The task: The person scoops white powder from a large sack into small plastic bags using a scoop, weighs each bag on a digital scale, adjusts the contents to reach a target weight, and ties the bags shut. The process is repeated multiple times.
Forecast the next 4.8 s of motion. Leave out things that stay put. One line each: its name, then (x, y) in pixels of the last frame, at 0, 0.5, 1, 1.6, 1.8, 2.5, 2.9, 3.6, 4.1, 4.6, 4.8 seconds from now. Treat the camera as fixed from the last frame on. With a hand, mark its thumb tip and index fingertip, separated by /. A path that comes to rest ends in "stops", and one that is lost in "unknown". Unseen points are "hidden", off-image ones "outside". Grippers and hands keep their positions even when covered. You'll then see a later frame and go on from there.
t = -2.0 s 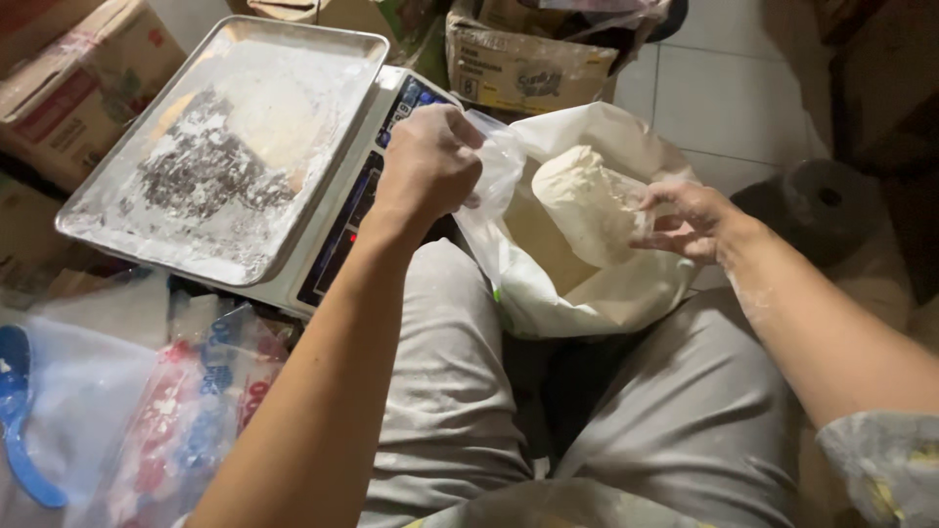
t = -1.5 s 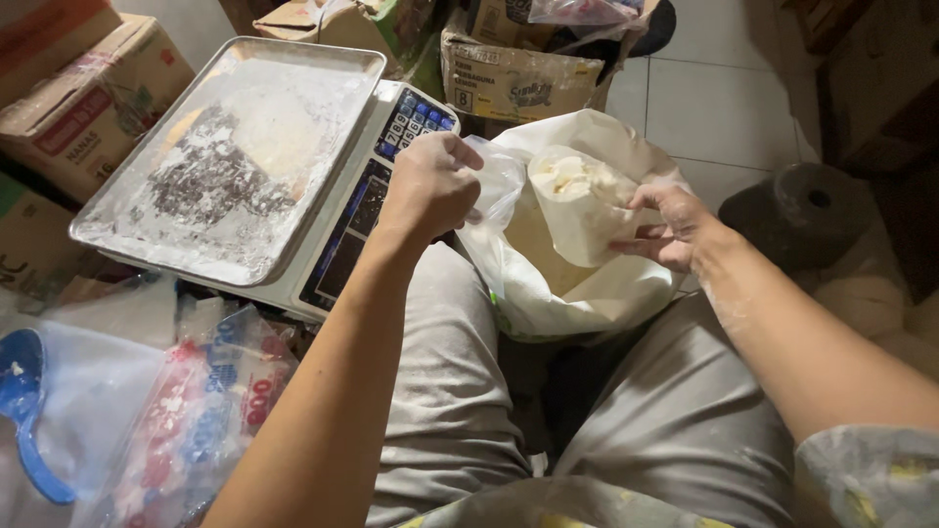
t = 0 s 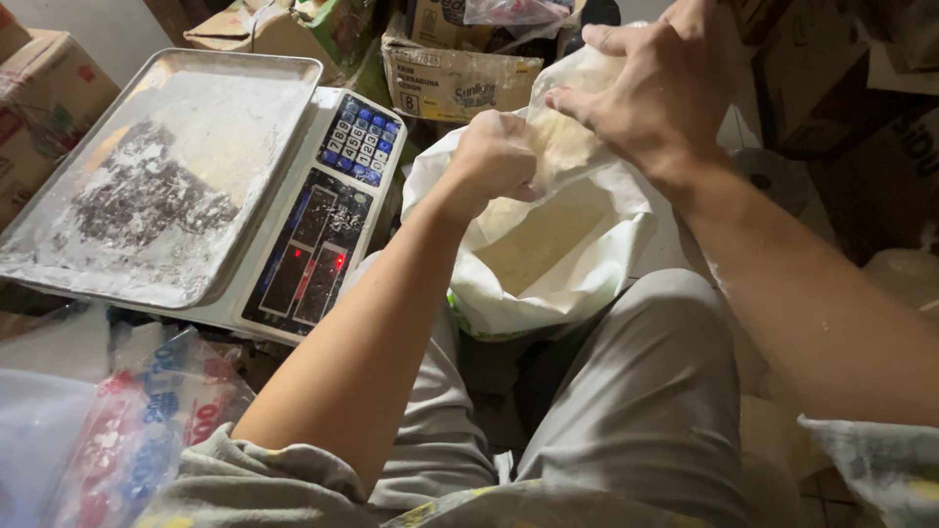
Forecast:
clear plastic scoop: (580, 110) (570, 111) (551, 130) (536, 148) (534, 149) (536, 134) (541, 137) (582, 187) (560, 142) (406, 93) (340, 77)
small plastic bag of powder: (511, 208) (523, 214) (515, 229) (506, 235) (505, 240) (508, 229) (508, 227) (476, 218) (440, 147) (198, 58) (124, 59)
left hand: (531, 166)/(541, 149) (535, 176)/(542, 149) (512, 192)/(512, 159) (497, 207)/(513, 176) (496, 204)/(509, 172) (493, 189)/(504, 159) (490, 193)/(500, 156) (457, 191)/(468, 147) (395, 96)/(408, 44) outside outside
right hand: (554, 102)/(598, 30) (544, 119)/(579, 44) (524, 141)/(551, 75) (508, 164)/(530, 104) (512, 161)/(533, 100) (513, 147)/(534, 83) (519, 148)/(548, 84) (625, 163)/(621, 170) (605, 129)/(598, 150) (452, 70)/(445, 103) (387, 53)/(386, 89)

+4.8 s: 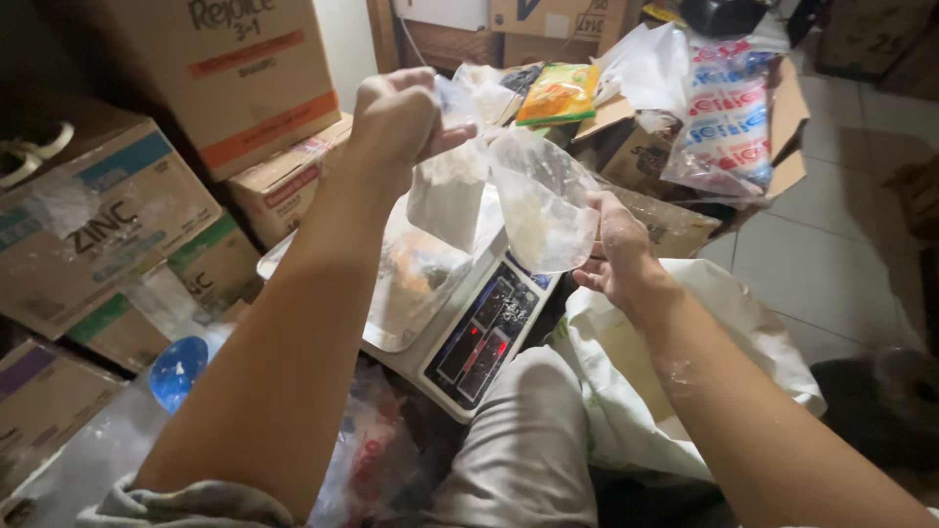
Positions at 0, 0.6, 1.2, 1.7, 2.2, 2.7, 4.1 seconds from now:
clear plastic scoop: (543, 201) (514, 208) (520, 196) (560, 234) (439, 281) (268, 302) (158, 367)
small plastic bag of powder: (449, 176) (414, 199) (414, 198) (424, 198) (421, 193) (421, 193) (416, 210)
left hand: (425, 111)/(436, 95) (368, 146)/(358, 132) (367, 192)/(381, 175) (391, 185)/(411, 178) (344, 203)/(353, 191) (186, 262)/(238, 267) (223, 238)/(201, 228)
right hand: (590, 195)/(573, 217) (564, 198)/(552, 221) (575, 188)/(567, 207) (605, 231)/(593, 249) (499, 254)/(493, 279) (345, 268)/(358, 291) (416, 184)/(423, 177)

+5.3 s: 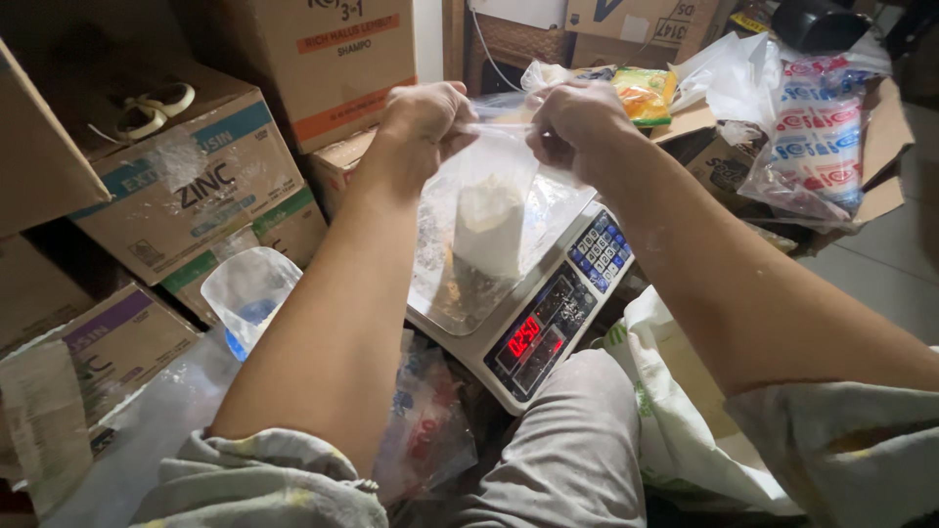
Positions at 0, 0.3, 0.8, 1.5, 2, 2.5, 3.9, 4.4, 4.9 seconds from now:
small plastic bag of powder: (490, 205) (490, 219) (496, 219) (516, 247) (538, 264) (537, 300) (650, 211) (593, 267) (597, 328)
left hand: (466, 110)/(467, 92) (444, 110)/(449, 101) (475, 105)/(459, 90) (519, 206)/(499, 171) (552, 187)/(558, 212) (602, 245)/(586, 262) (599, 195)/(594, 204) (601, 229)/(607, 216) (623, 272)/(625, 261)
right hand: (541, 121)/(530, 100) (555, 106)/(536, 90) (504, 198)/(514, 153) (494, 139)/(495, 165) (568, 160)/(585, 85) (624, 236)/(618, 224) (605, 227)/(599, 236) (623, 229)/(617, 234) (641, 250)/(625, 260)

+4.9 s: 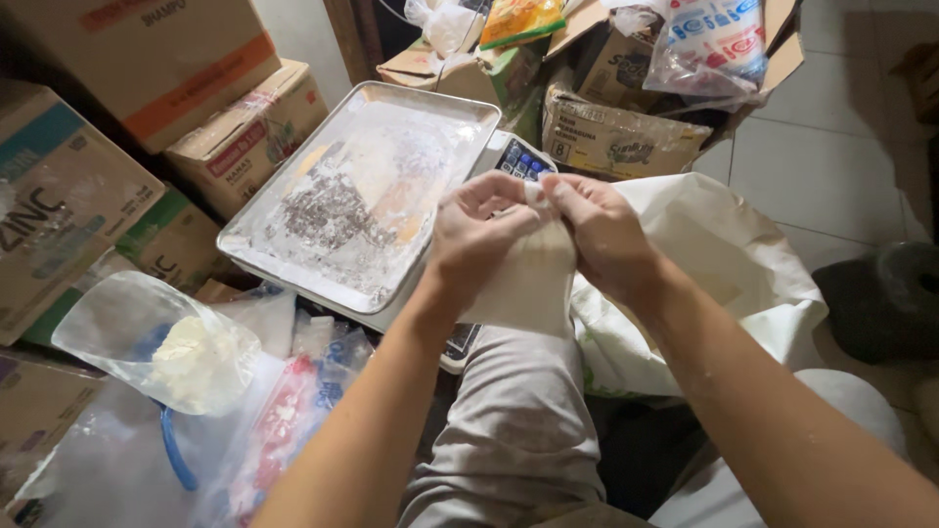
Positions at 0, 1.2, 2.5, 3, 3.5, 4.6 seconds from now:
small plastic bag of powder: (525, 276) (524, 293) (526, 303) (526, 305) (531, 311) (540, 299)
left hand: (535, 214)/(535, 200) (508, 225)/(496, 208) (519, 264)/(517, 258) (514, 255)/(509, 261) (520, 251)/(514, 253) (521, 250)/(528, 243)
right hand: (552, 184)/(536, 198) (528, 235)/(534, 228) (528, 252)/(533, 242) (531, 270)/(527, 251) (527, 272)/(522, 263) (527, 215)/(528, 253)

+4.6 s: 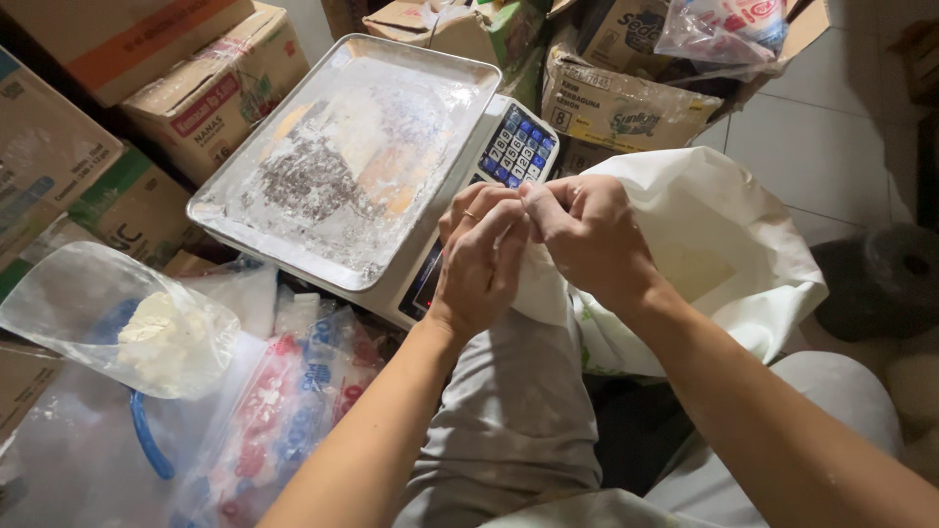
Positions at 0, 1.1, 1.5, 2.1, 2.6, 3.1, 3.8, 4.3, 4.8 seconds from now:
small plastic bag of powder: (540, 279) (818, 301) (912, 445) outside outside outside hidden hidden hidden
left hand: (522, 226)/(529, 218) (896, 183)/(887, 218) outside outside outside outside (802, 366)/(810, 349) (493, 326)/(492, 288) (267, 366)/(255, 324)
right hand: (529, 188)/(528, 230) (806, 327)/(833, 261) (933, 460)/(938, 422) outside outside outside (805, 346)/(816, 324) (510, 315)/(506, 303) (315, 370)/(325, 341)

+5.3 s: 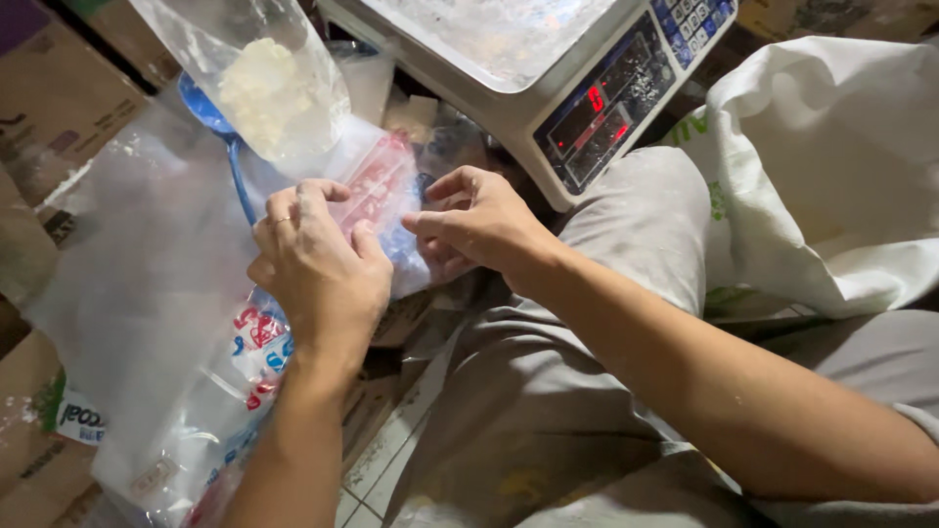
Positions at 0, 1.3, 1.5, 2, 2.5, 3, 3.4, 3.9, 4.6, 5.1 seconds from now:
empty clear plastic bag: hidden hidden hidden (425, 207) (421, 207) (430, 203) (496, 148) (493, 126) (582, 62) (527, 166)
left hand: (361, 230)/(336, 191) (351, 208)/(335, 199) (350, 210)/(331, 190) (357, 211)/(352, 204) (346, 205)/(342, 201) (340, 203)/(336, 196) (345, 202)/(332, 189) (445, 85)/(432, 131) (435, 151)/(450, 153) (450, 155)/(447, 162)
right hand: (408, 218)/(430, 197) (485, 143)/(487, 138) (494, 152)/(478, 159) (436, 198)/(435, 201) (421, 199)/(423, 198) (462, 180)/(455, 179) (569, 94)/(568, 87) (529, 133)/(522, 120) outside (614, 1)/outside

